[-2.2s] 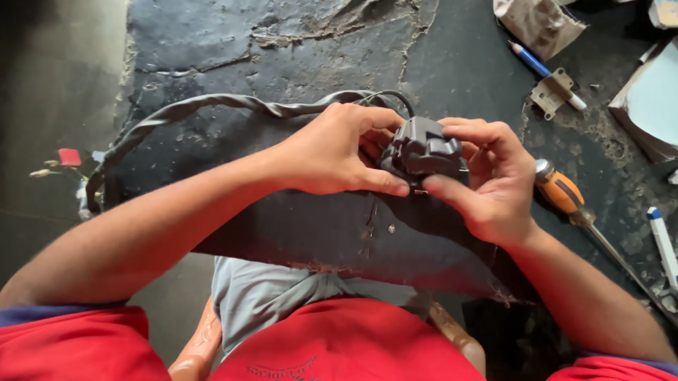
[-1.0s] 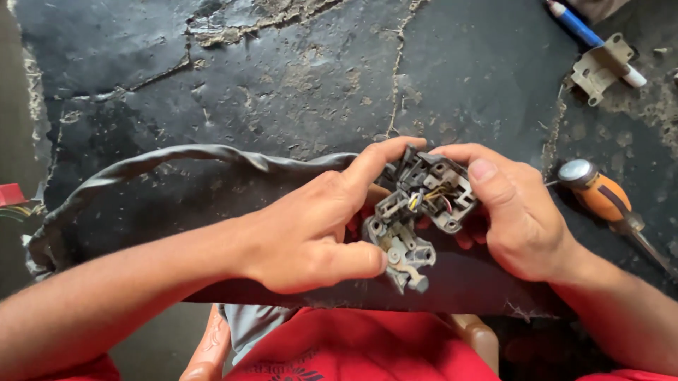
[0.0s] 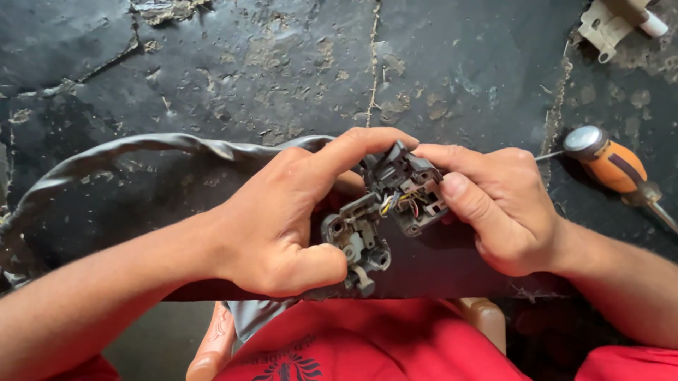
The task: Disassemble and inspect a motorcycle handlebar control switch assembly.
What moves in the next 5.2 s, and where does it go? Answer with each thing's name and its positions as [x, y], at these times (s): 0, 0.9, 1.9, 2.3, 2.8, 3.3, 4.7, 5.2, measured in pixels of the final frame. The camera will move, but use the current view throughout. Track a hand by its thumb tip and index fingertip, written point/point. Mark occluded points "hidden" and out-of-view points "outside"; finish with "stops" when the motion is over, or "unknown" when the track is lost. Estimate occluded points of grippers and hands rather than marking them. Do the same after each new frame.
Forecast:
gray handlebar switch assembly with cable: [387, 210] [385, 210] [382, 219] [388, 208] [391, 211] [381, 210] [399, 167] [399, 169]
left hand: [333, 254]/[404, 134] [327, 240]/[406, 156] [329, 262]/[401, 144] [342, 269]/[400, 130] [333, 270]/[403, 135] [331, 268]/[398, 130] [336, 216]/[406, 78] [343, 220]/[397, 91]
right hand: [453, 179]/[417, 152] [451, 177]/[412, 166] [445, 188]/[413, 154] [463, 179]/[417, 146] [463, 184]/[427, 139] [468, 186]/[429, 132] [440, 226]/[431, 210] [447, 232]/[443, 218]

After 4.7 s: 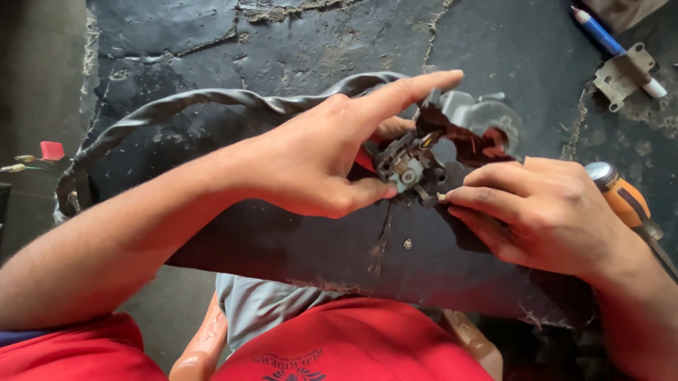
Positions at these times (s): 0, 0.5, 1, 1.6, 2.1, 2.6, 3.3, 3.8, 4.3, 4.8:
gray handlebar switch assembly with cable: [440, 143] [440, 144] [437, 135] [458, 144] [459, 147] [458, 148] [452, 140] [450, 142] [465, 151] [453, 153]
small beige plastic clip: [443, 197] [450, 205] [453, 214] [437, 199] [441, 180] [474, 180] [531, 180] [447, 195] [430, 184] [482, 215]
left hand: [379, 188]/[454, 70] [384, 193]/[447, 79] [387, 186]/[447, 66] [407, 205]/[463, 88] [414, 210]/[466, 95] [415, 209]/[465, 101] [410, 193]/[457, 93] [410, 198]/[455, 93] [415, 206]/[459, 106] [405, 207]/[455, 104]
right hand: [461, 218]/[455, 200] [467, 224]/[465, 206] [474, 224]/[463, 210] [452, 200]/[457, 182] [452, 186]/[480, 192] [452, 184]/[468, 179] [542, 179]/[552, 170] [471, 194]/[472, 183] [440, 193]/[449, 185] [511, 206]/[512, 191]

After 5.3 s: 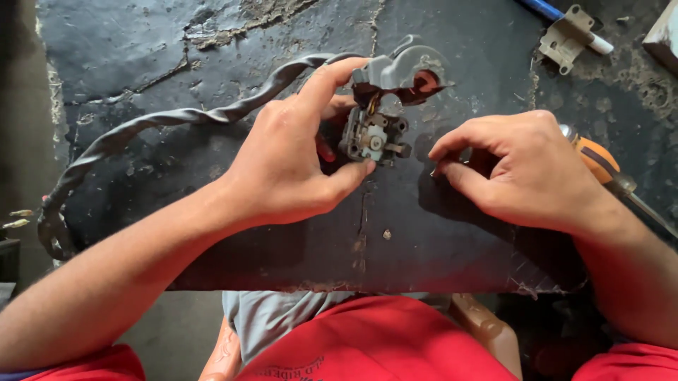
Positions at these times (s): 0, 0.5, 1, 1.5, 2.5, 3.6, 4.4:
gray handlebar switch assembly with cable: [387, 106] [384, 107] [388, 112] [387, 107] [391, 113] [400, 128] [396, 120]
beige metal bracket plate: [567, 38] [567, 38] [570, 45] [457, 146] [470, 171] [493, 150] [424, 160]
left hand: [366, 168]/[367, 59] [363, 169]/[372, 52] [363, 172]/[370, 39] [365, 174]/[357, 44] [370, 180]/[365, 51] [378, 194]/[378, 73] [378, 193]/[374, 69]
right hand: [446, 168]/[441, 150] [627, 52]/[630, 35] [564, 71]/[596, 15] [445, 176]/[464, 114] [463, 196]/[474, 138] [478, 172]/[486, 112] [432, 181]/[439, 131]

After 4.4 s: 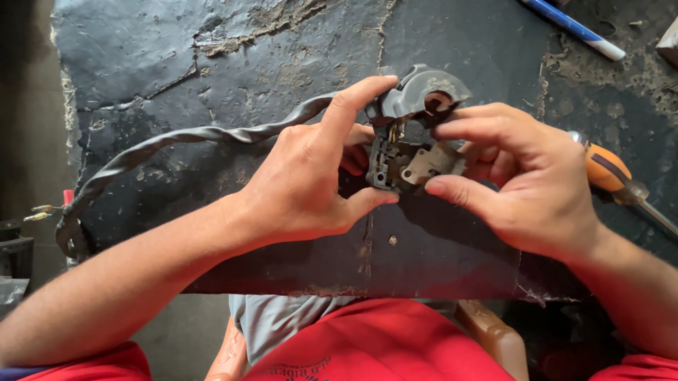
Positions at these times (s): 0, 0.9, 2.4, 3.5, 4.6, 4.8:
gray handlebar switch assembly with cable: [405, 125] [403, 128] [388, 100] [394, 89] [384, 128] [377, 128]
small beige plastic clip: [444, 173] [444, 173] [444, 173] [418, 195] hidden hidden
beige metal bracket plate: [432, 165] [422, 176] [518, 76] stops
left hand: [386, 198]/[384, 74] [384, 198]/[378, 70] [374, 156]/[353, 40] [375, 160]/[351, 31] [365, 197]/[352, 76] [362, 196]/[349, 77]
right hand: [440, 186]/[448, 136] [429, 197]/[447, 158] [487, 188]/[452, 170] [439, 201]/[434, 186] [414, 163]/[417, 147] [408, 165]/[409, 152]

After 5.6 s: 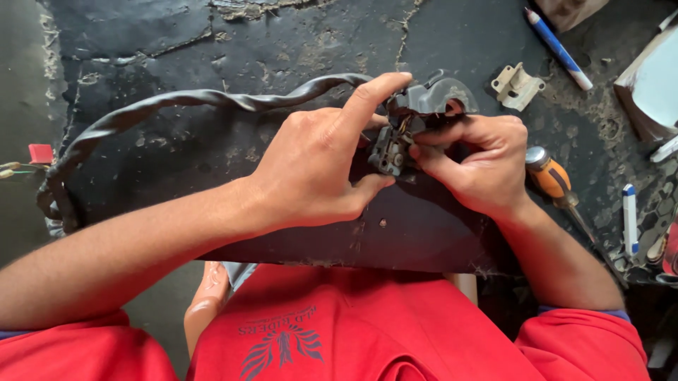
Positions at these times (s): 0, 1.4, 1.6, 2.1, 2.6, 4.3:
gray handlebar switch assembly with cable: [411, 125] [417, 125] [420, 128] [417, 142] [417, 131] [419, 121]
left hand: [382, 182]/[399, 72] [387, 181]/[411, 75] [389, 184]/[413, 80] [388, 187]/[407, 92] [389, 186]/[413, 88] [390, 178]/[394, 63]
right hand: [417, 149]/[422, 140] [414, 168]/[419, 139] [415, 171]/[423, 148] [542, 124]/[552, 119] [406, 158]/[412, 133] [639, 82]/[651, 97]

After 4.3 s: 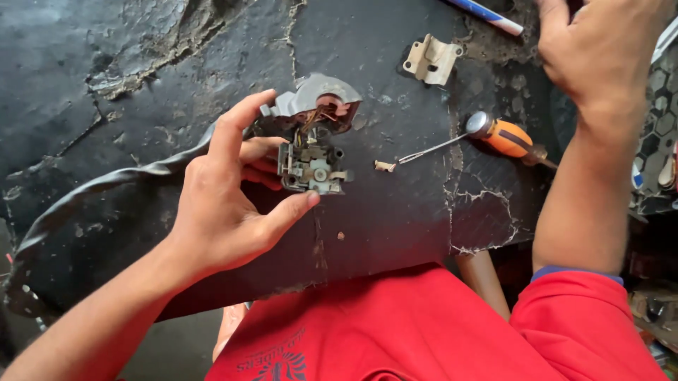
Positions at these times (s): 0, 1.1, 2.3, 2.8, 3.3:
gray handlebar switch assembly with cable: [315, 135] [296, 133] [304, 142] [299, 150] [301, 157]
orange-handled screwdriver: [535, 155] [535, 155] [535, 155] [576, 68] [606, 4]
left hand: [310, 198]/[263, 91] [300, 194]/[263, 100] [306, 204]/[264, 97] [305, 205]/[254, 92] [304, 211]/[259, 99]
right hand: [567, 4]/[585, 15] [322, 150]/[315, 138] [535, 170]/[559, 139] unknown

